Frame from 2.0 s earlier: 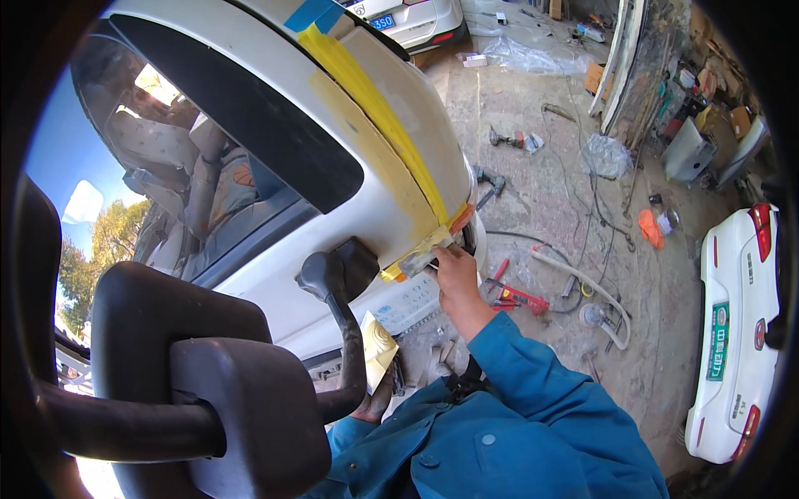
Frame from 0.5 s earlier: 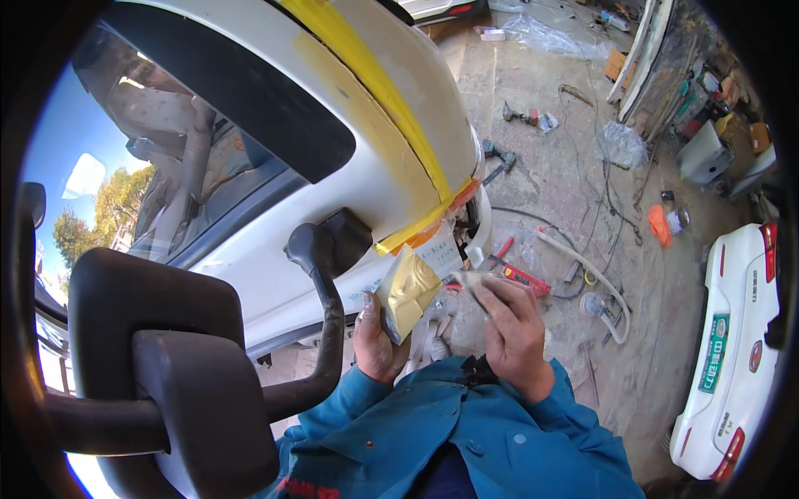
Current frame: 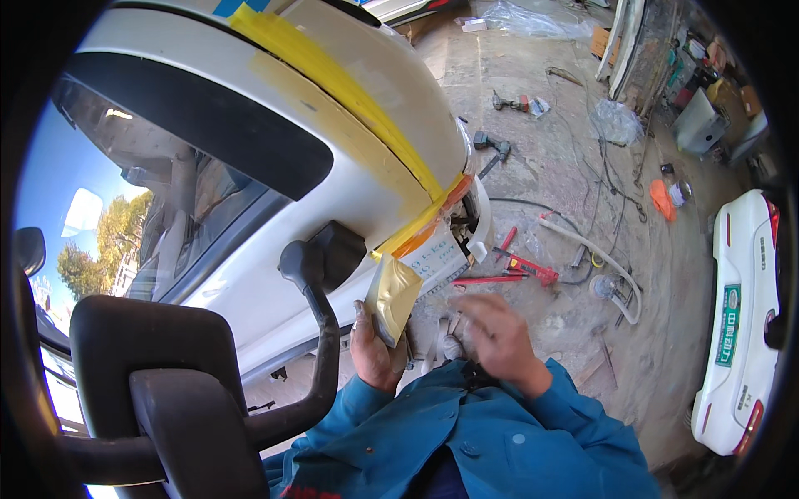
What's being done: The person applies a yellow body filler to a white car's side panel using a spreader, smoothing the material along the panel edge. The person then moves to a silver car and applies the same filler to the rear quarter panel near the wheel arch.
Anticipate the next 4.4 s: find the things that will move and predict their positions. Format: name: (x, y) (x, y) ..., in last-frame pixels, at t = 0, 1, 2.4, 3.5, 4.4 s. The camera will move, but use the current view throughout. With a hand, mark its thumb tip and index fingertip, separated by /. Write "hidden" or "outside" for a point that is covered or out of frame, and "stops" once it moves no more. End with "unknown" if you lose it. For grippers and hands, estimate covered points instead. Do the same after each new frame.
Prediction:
metal palette with yellow filler: (392, 297) (364, 328) (371, 325) stops
small metal filler spreader: (457, 303) (411, 221) (385, 204) (407, 228) (394, 228)
left hand: (355, 305)/(383, 290) (329, 328)/(354, 315) (337, 326)/(361, 318) stops
right hand: (470, 318)/(453, 300) (411, 212)/(410, 204) (377, 203)/(388, 185) (407, 214)/(400, 217) (400, 225)/(396, 223)

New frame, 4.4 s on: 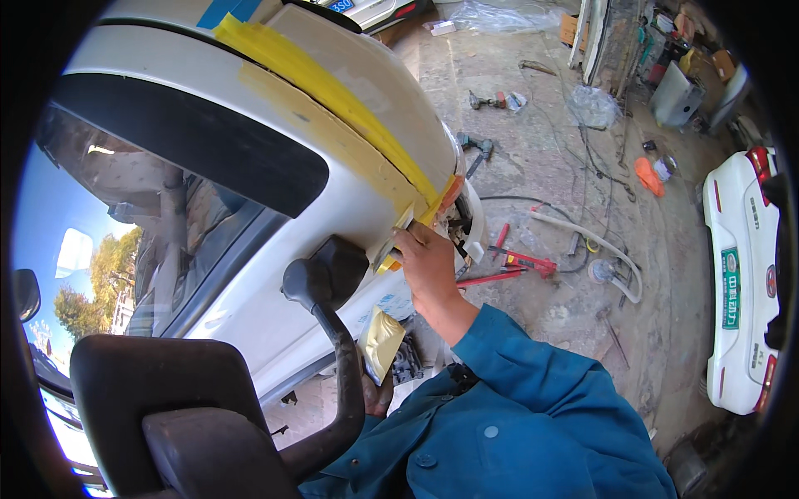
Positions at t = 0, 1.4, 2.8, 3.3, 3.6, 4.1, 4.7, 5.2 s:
metal palette with yellow filler: (381, 343) (388, 338) (390, 344) (391, 344) (394, 343) (397, 341) (423, 311) (438, 335)
small metal filler spreader: (393, 238) (384, 220) (443, 221) (439, 212) (426, 194) (392, 157) (457, 303) (437, 141)
left hand: (347, 350)/(370, 339) (354, 344)/(377, 333) (358, 354)/(380, 338) (357, 355)/(378, 338) (358, 354)/(378, 336) (359, 354)/(381, 334) (382, 323)/(410, 300) (396, 351)/(422, 322)
right hand: (399, 234)/(394, 233) (402, 226)/(400, 206) (455, 227)/(448, 216) (452, 223)/(449, 213) (442, 207)/(438, 196) (419, 171)/(411, 154) (482, 315)/(461, 296) (477, 166)/(455, 140)

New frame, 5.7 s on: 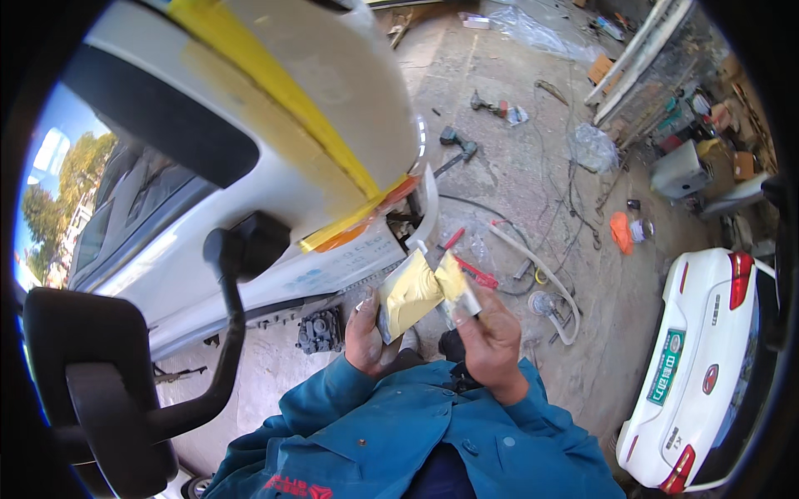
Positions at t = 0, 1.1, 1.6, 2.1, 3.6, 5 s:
metal palette with yellow filler: (409, 294) (628, 156) (606, 62) (604, 35) outside outside
small metal filler spreader: (456, 286) (632, 171) (646, 76) (620, 33) outside outside
left hand: (364, 289)/(393, 278) (620, 145)/(617, 160) (588, 46)/(596, 58) (588, 22)/(596, 30) outside outside
right hand: (463, 313)/(460, 285) (635, 191)/(636, 170) (655, 87)/(653, 78) (621, 38)/(619, 29) outside outside

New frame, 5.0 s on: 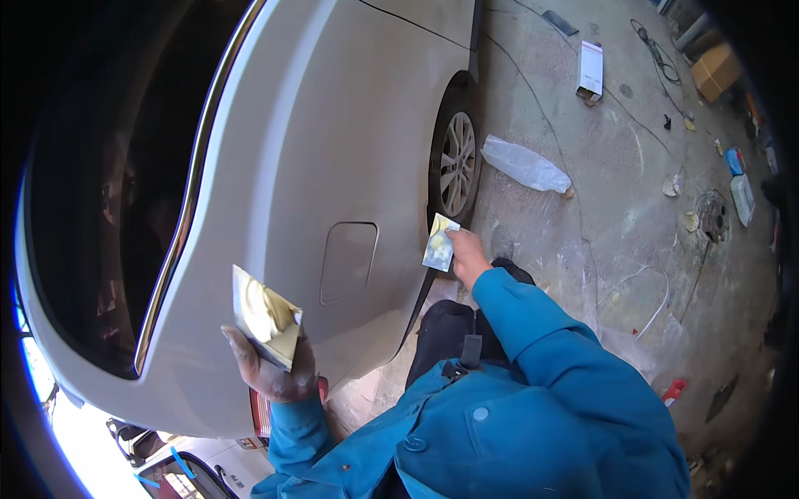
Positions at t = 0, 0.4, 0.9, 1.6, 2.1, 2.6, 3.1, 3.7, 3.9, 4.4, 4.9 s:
metal palette with yellow filler: (266, 316) (265, 241) (279, 240) (276, 239) (278, 240) (283, 240) (280, 235) (284, 240) (286, 237) (286, 241) (287, 245)
small metal filler spreader: (441, 243) (435, 240) (430, 235) (434, 229) (429, 212) (430, 198) (441, 190) (444, 191) (438, 180) (433, 225) (429, 183)
left hand: (218, 327)/(244, 290) (210, 240)/(244, 210) (220, 232)/(261, 210) (219, 225)/(261, 208) (219, 226)/(266, 212) (224, 225)/(271, 212) (224, 221)/(272, 210) (227, 222)/(273, 215) (229, 218)/(275, 211) (227, 223)/(269, 212) (226, 228)/(270, 217)
right hand: (446, 229)/(440, 227) (440, 228)/(435, 227) (429, 224)/(427, 223) (435, 218)/(431, 219) (432, 200)/(428, 201) (424, 202)/(428, 193) (442, 190)/(442, 188) (446, 196)/(444, 188) (438, 192)/(437, 177) (437, 232)/(433, 217) (430, 193)/(430, 180)

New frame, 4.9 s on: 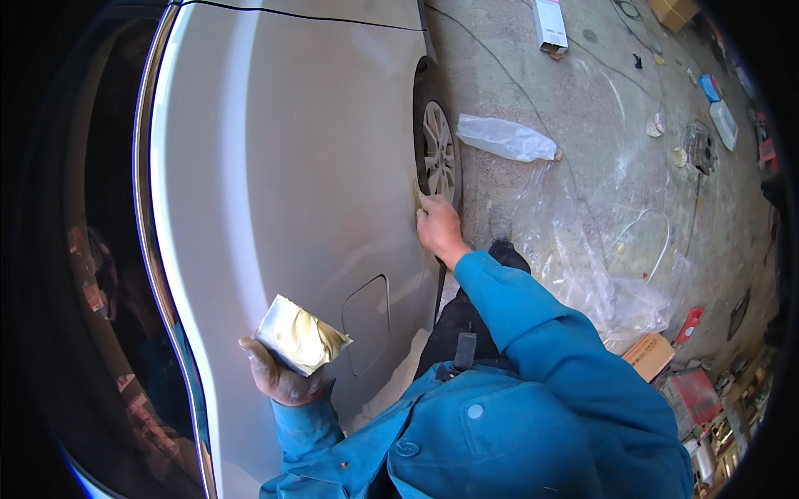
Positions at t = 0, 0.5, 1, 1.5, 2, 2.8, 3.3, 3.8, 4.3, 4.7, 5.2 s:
small metal filler spreader: (418, 198) (425, 191) (420, 240) (432, 232) (441, 238) (437, 208) (444, 202) (426, 211) (435, 236) (427, 221) (417, 209)
left hand: (232, 342)/(271, 311) (233, 342)/(273, 313) (232, 345)/(266, 307) (234, 345)/(268, 306) (233, 341)/(267, 313) (240, 342)/(282, 324) (238, 340)/(290, 318) (240, 341)/(281, 310) (240, 340)/(282, 309) (241, 340)/(292, 315) (241, 345)/(289, 313)
right hand: (422, 209)/(418, 194) (431, 205)/(424, 188) (426, 250)/(417, 231) (436, 239)/(432, 226) (442, 234)/(439, 229) (430, 191)/(427, 197) (449, 188)/(440, 187) (427, 219)/(425, 210) (438, 227)/(435, 226) (431, 212)/(428, 213) (417, 196)/(418, 205)

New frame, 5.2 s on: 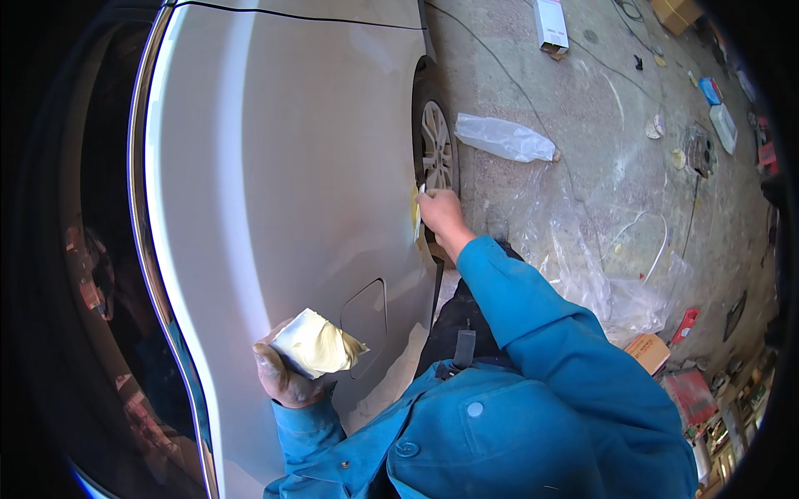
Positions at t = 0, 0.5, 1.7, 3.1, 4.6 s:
metal palette with yellow filler: (317, 344) (316, 342) (314, 339) (312, 339) (516, 120)
small metal filler spreader: (418, 210) (438, 228) (436, 242) (427, 193) (624, 119)
left hand: (245, 349)/(293, 316) (245, 349)/(293, 316) (243, 347)/(282, 310) (242, 345)/(279, 312) (422, 110)/(485, 88)
right hand: (418, 197)/(419, 205) (440, 215)/(439, 220) (441, 226)/(440, 230) (434, 196)/(432, 189) (631, 146)/(626, 88)

